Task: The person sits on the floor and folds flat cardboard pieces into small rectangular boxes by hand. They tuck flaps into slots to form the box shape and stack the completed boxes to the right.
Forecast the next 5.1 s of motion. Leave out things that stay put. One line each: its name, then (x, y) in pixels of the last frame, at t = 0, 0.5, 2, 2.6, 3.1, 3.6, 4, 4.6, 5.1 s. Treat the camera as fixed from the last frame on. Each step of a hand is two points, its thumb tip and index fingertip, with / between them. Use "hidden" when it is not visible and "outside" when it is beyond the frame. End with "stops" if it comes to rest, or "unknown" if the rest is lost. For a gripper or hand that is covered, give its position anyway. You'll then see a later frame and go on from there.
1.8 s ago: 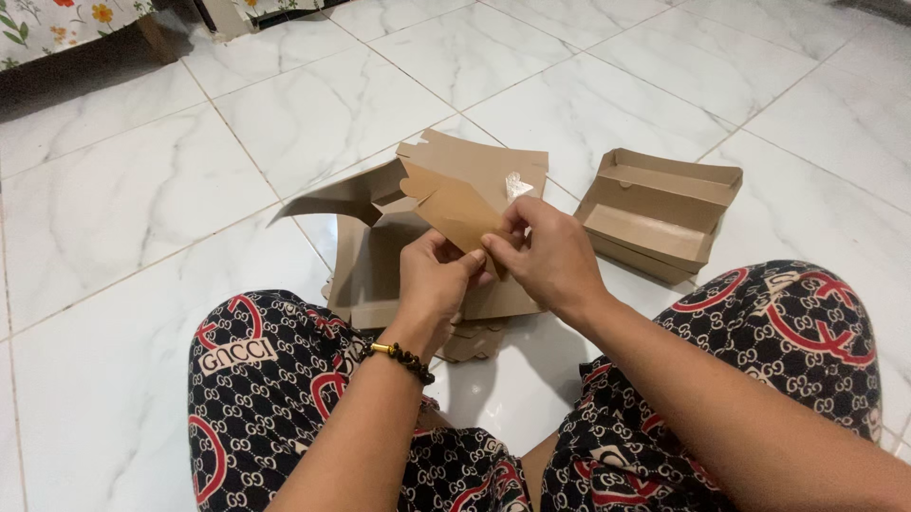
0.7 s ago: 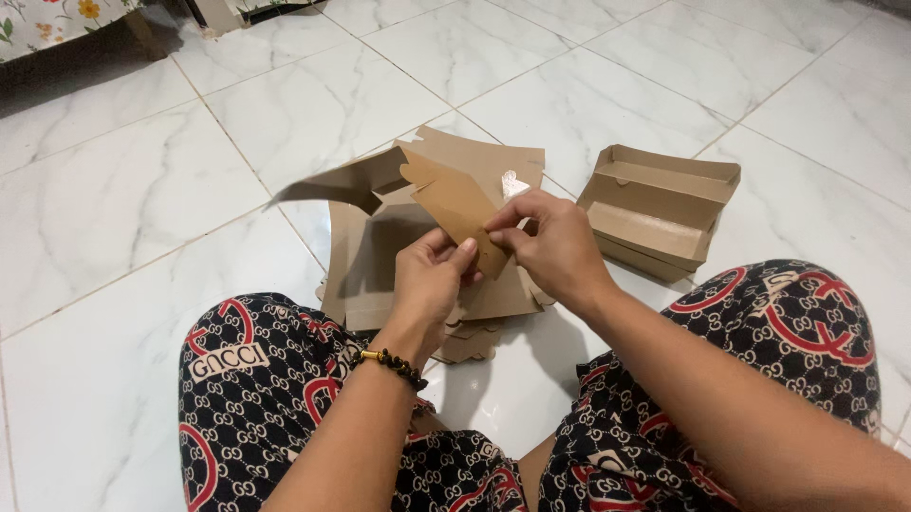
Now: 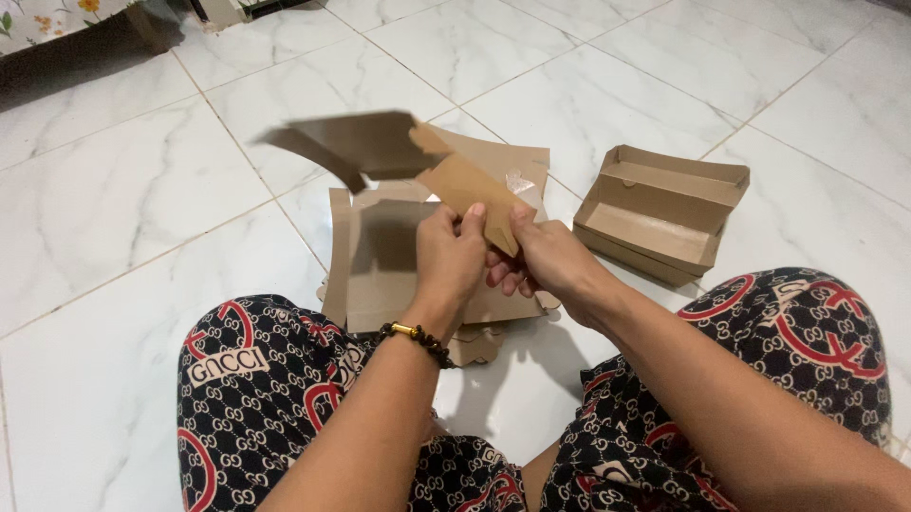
brown cardboard clamshell box: (406, 174) (398, 176) (439, 245) (439, 238) (435, 235) (440, 234) (441, 240) (436, 211) (474, 146)
left hand: (480, 204)/(490, 226) (467, 189)/(459, 187) (472, 229)/(464, 223) (461, 224)/(450, 208) (458, 225)/(459, 215) (466, 231)/(463, 220) (473, 238)/(467, 234) (478, 194)/(480, 180) (485, 226)/(486, 211)
right hand: (521, 201)/(494, 265) (501, 214)/(493, 267) (490, 232)/(472, 231) (501, 234)/(485, 229) (494, 232)/(478, 230) (497, 215)/(495, 218) (496, 218)/(495, 219) (511, 175)/(513, 202) (573, 161)/(510, 183)

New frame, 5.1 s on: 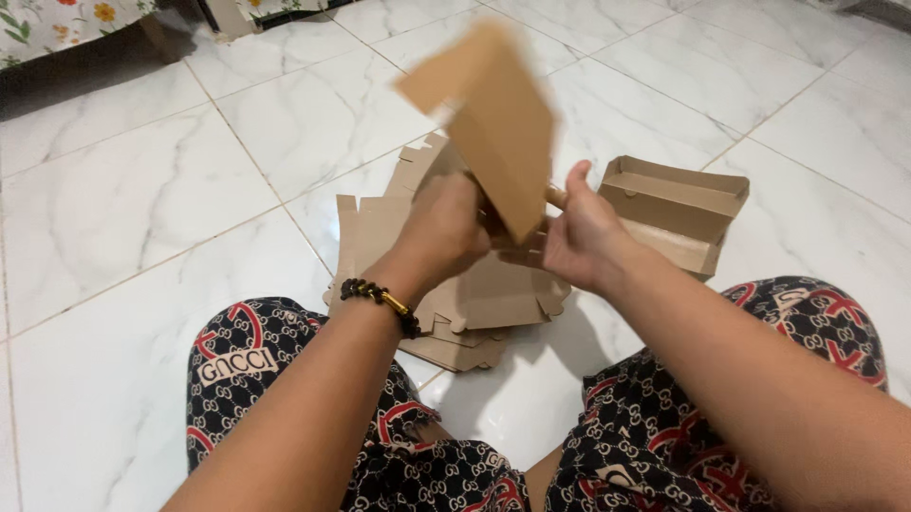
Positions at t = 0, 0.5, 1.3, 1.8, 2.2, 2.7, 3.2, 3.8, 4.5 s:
brown cardboard clamshell box: (484, 149) (471, 230) (460, 221) (444, 207) (462, 197) (473, 179) (468, 184) (462, 186) (490, 187)
left hand: (493, 228)/(494, 213) (463, 128)/(521, 180) (483, 182)/(482, 178) (455, 169)/(448, 159) (485, 184)/(487, 175) (490, 200)/(488, 189) (483, 192)/(477, 183) (467, 181)/(469, 191) (498, 175)/(490, 161)
right hand: (581, 165)/(518, 186) (539, 148)/(475, 171) (512, 224)/(489, 162) (485, 210)/(502, 189) (497, 184)/(514, 186) (506, 191)/(533, 199) (503, 182)/(519, 186) (493, 195)/(522, 190) (507, 212)/(500, 268)

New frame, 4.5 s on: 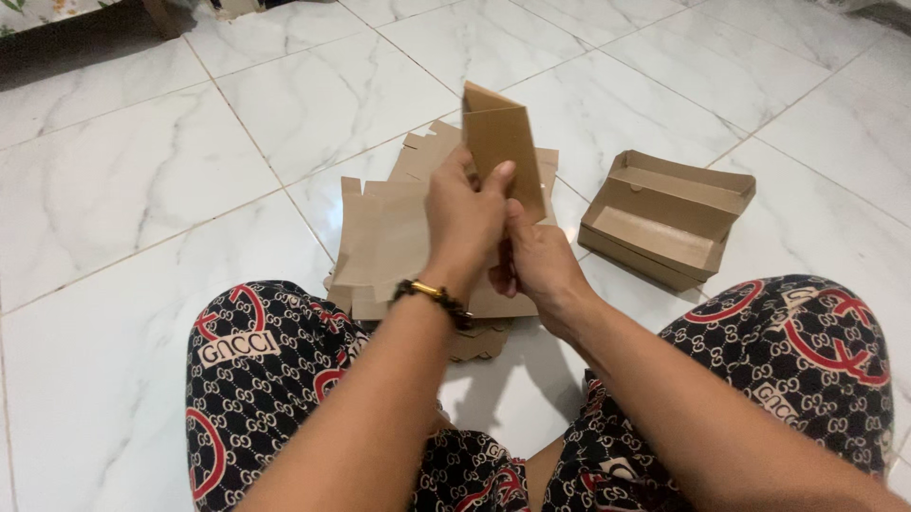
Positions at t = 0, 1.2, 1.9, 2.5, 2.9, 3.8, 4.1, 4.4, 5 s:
brown cardboard clamshell box: (498, 178) (429, 256) (436, 245) (443, 253) (448, 250) (439, 188) (497, 220) (500, 244) (470, 241)
left hand: (508, 165)/(499, 152) (469, 237)/(488, 228) (467, 229)/(475, 214) (482, 226)/(487, 206) (474, 221)/(474, 200) (386, 203)/(422, 204) (406, 223)/(444, 241) (396, 229)/(394, 249) (467, 186)/(476, 189)
right hand: (514, 203)/(505, 260) (492, 241)/(462, 230) (500, 238)/(494, 233) (515, 199)/(495, 209) (501, 194)/(497, 210) (539, 161)/(531, 185) (581, 182)/(579, 181) (585, 190)/(585, 174) (528, 220)/(480, 173)

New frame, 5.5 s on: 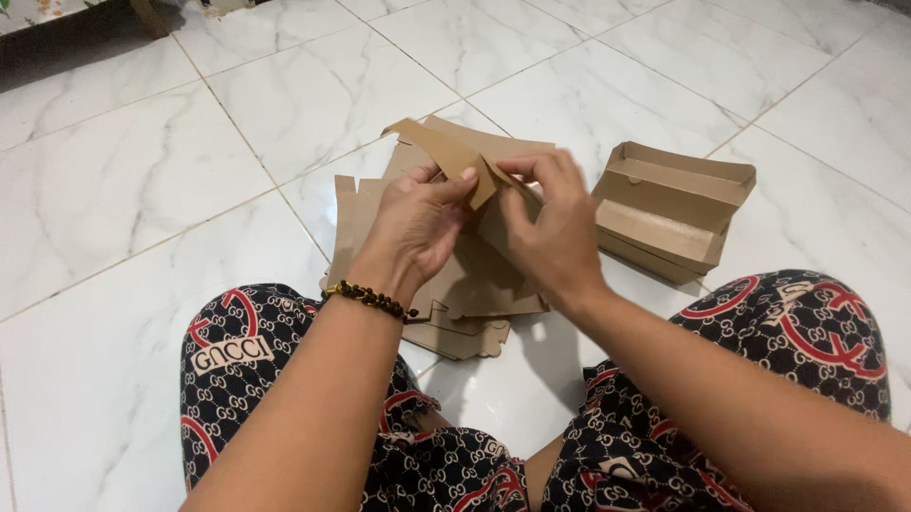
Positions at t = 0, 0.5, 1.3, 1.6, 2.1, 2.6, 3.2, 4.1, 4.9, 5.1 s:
brown cardboard clamshell box: (463, 220) (471, 212) (462, 239) (460, 245) (427, 232) (443, 244) (436, 248) (446, 236) (471, 200) (447, 177)
left hand: (471, 169)/(470, 151) (463, 153)/(454, 155) (482, 185)/(478, 191) (476, 198)/(468, 205) (481, 204)/(479, 206) (480, 201)/(478, 194) (466, 188)/(476, 192) (496, 173)/(507, 189) (442, 83)/(478, 108) (382, 47)/(408, 72)
right hand: (512, 187)/(508, 172) (504, 167)/(504, 150) (495, 174)/(501, 175) (496, 195)/(498, 201) (494, 204)/(493, 208) (505, 205)/(507, 207) (491, 188)/(488, 180) (490, 195)/(481, 201) (520, 196)/(505, 192) (520, 224)/(487, 173)

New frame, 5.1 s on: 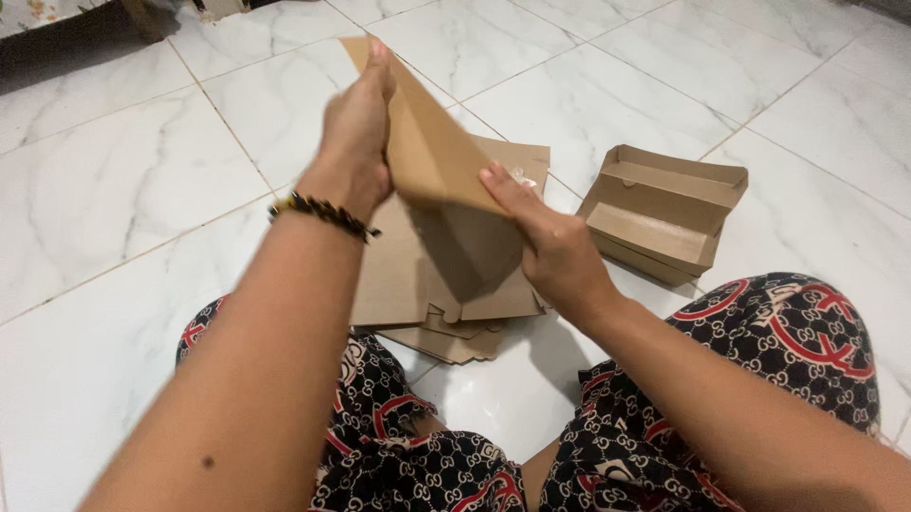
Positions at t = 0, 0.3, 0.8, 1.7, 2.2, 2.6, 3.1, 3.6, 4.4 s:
brown cardboard clamshell box: (444, 171) (454, 106) (486, 125) (413, 195) (406, 204) (414, 178) (397, 223) (390, 205) (401, 225)
left hand: (378, 40)/(405, 66) (462, 88)/(457, 63) (487, 187)/(480, 194) (490, 235)/(486, 237) (491, 226)/(494, 230) (493, 225)/(493, 229) (478, 236)/(480, 239) (475, 221)/(477, 225) (475, 189)/(479, 181)
right hand: (517, 218)/(484, 166) (495, 206)/(498, 176) (539, 186)/(513, 193) (506, 231)/(513, 234) (503, 217)/(504, 226) (508, 208)/(507, 218) (495, 233)/(498, 226) (499, 218)/(501, 216) (480, 194)/(487, 177)

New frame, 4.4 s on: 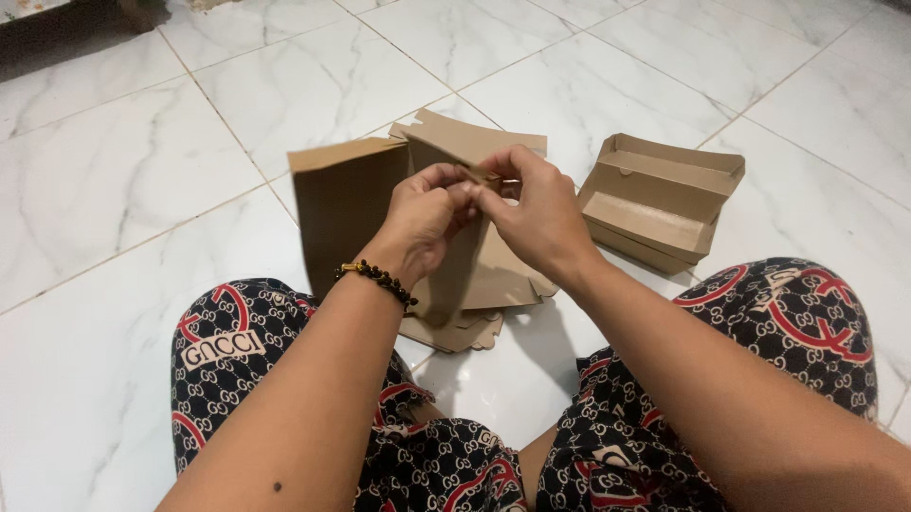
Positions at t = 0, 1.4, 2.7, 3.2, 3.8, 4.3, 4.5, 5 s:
brown cardboard clamshell box: (399, 220) (509, 262) (501, 195) (511, 191) (519, 207) (503, 237) (483, 235) (518, 209)
left hand: (472, 184)/(476, 176) (409, 175)/(414, 181) (332, 183)/(433, 201) (442, 153)/(478, 169) (414, 159)/(427, 98) (436, 168)/(454, 168) (420, 164)/(434, 162) (445, 147)/(450, 139)
right hand: (478, 189)/(484, 172) (578, 161)/(565, 147) (639, 111)/(629, 108) (491, 163)/(498, 152) (541, 157)/(519, 165) (512, 187)/(504, 164) (570, 200)/(548, 181) (538, 276)/(490, 231)

